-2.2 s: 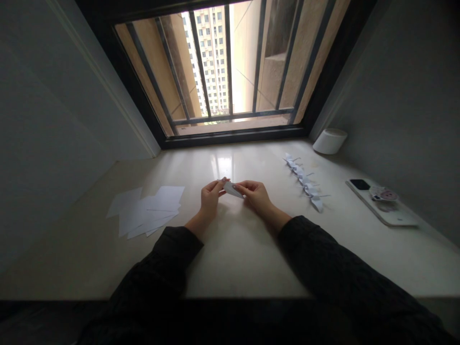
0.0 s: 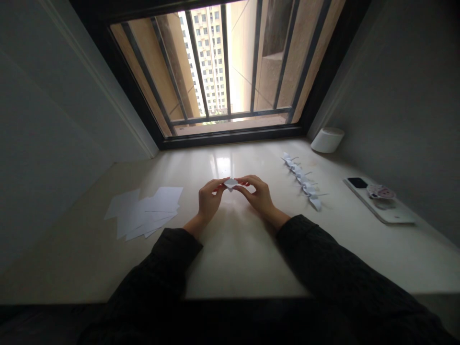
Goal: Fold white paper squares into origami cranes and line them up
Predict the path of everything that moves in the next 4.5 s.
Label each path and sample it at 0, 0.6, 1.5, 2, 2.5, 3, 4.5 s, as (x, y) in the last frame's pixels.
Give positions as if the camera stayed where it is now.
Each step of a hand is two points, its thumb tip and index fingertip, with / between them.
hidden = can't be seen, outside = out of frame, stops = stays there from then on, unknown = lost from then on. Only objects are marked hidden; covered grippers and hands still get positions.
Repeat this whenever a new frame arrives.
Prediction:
left hand: (228, 185)/(230, 178) (233, 187)/(234, 190) (231, 185)/(231, 187) (226, 182)/(229, 181) (221, 178)/(225, 181) (216, 176)/(221, 178) (226, 181)/(227, 186)
right hand: (236, 187)/(235, 182) (238, 182)/(238, 188) (232, 190)/(235, 196) (231, 191)/(234, 198) (230, 191)/(234, 197) (234, 185)/(237, 193) (236, 185)/(237, 174)

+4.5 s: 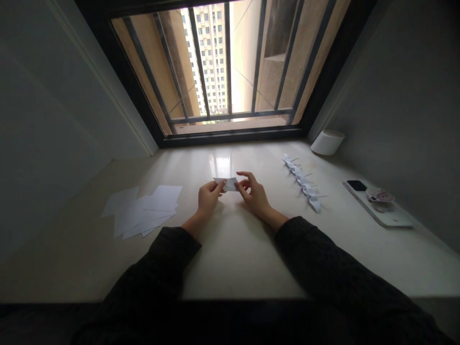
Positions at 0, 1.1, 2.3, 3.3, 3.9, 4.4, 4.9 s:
left hand: (226, 181)/(227, 186) (230, 184)/(227, 171) (232, 191)/(232, 181) (231, 195)/(232, 188) (230, 188)/(225, 170) (233, 192)/(225, 171) (230, 188)/(226, 171)
right hand: (236, 185)/(237, 174) (236, 187)/(234, 185) (239, 189)/(237, 183) (238, 187)/(237, 185) (239, 184)/(245, 187) (238, 186)/(242, 186) (235, 191)/(233, 178)

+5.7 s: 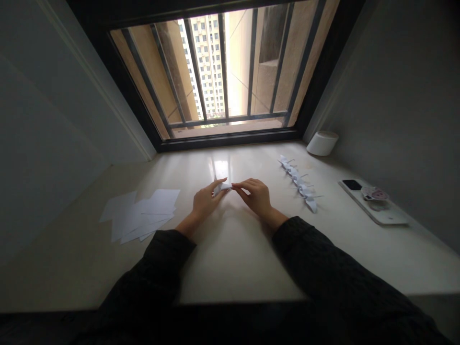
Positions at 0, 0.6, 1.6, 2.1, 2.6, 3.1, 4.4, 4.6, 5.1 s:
left hand: (228, 191)/(226, 180) (227, 188)/(224, 173) (229, 193)/(230, 179) (234, 198)/(233, 182) (231, 194)/(230, 182) (232, 196)/(234, 189) (226, 188)/(229, 182) stops

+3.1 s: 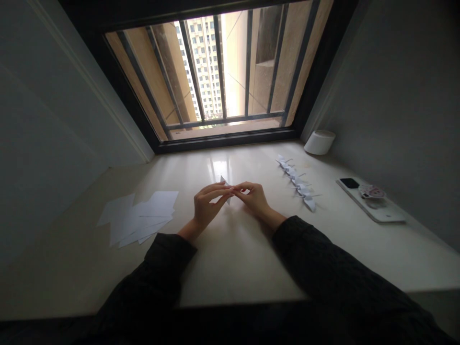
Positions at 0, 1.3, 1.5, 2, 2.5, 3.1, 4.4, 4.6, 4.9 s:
left hand: (230, 197)/(232, 190) (225, 189)/(227, 183) (225, 189)/(228, 184) (226, 190)/(228, 184) (227, 190)/(225, 177) (226, 191)/(227, 185) (230, 193)/(229, 186) (227, 190)/(227, 185) (227, 190)/(227, 186)

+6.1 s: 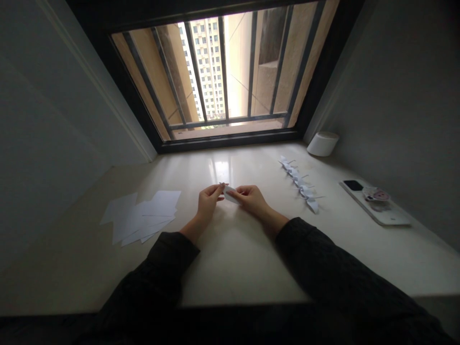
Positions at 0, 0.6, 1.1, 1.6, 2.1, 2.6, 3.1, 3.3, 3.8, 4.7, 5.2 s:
partly folded white origami paper: (230, 194) (229, 195) (229, 194) (231, 195) (229, 195) (232, 188) (236, 193) (236, 194) (238, 194) (240, 187) (232, 185)
left hand: (224, 185)/(227, 186) (208, 177)/(213, 178) (226, 186)/(227, 185) (229, 187)/(229, 187) (223, 184)/(225, 185) (230, 189)/(232, 189) (234, 194)/(233, 199) (235, 194)/(234, 200) (237, 196)/(236, 202) (234, 192)/(234, 191) (226, 188)/(227, 186)
right hand: (229, 193)/(232, 199) (229, 193)/(233, 201) (229, 193)/(232, 200) (230, 191)/(231, 197) (229, 191)/(228, 197) (234, 187)/(233, 191) (234, 189)/(232, 192) (235, 188)/(234, 191) (240, 182)/(237, 186) (247, 176)/(242, 181) (241, 181)/(240, 171)

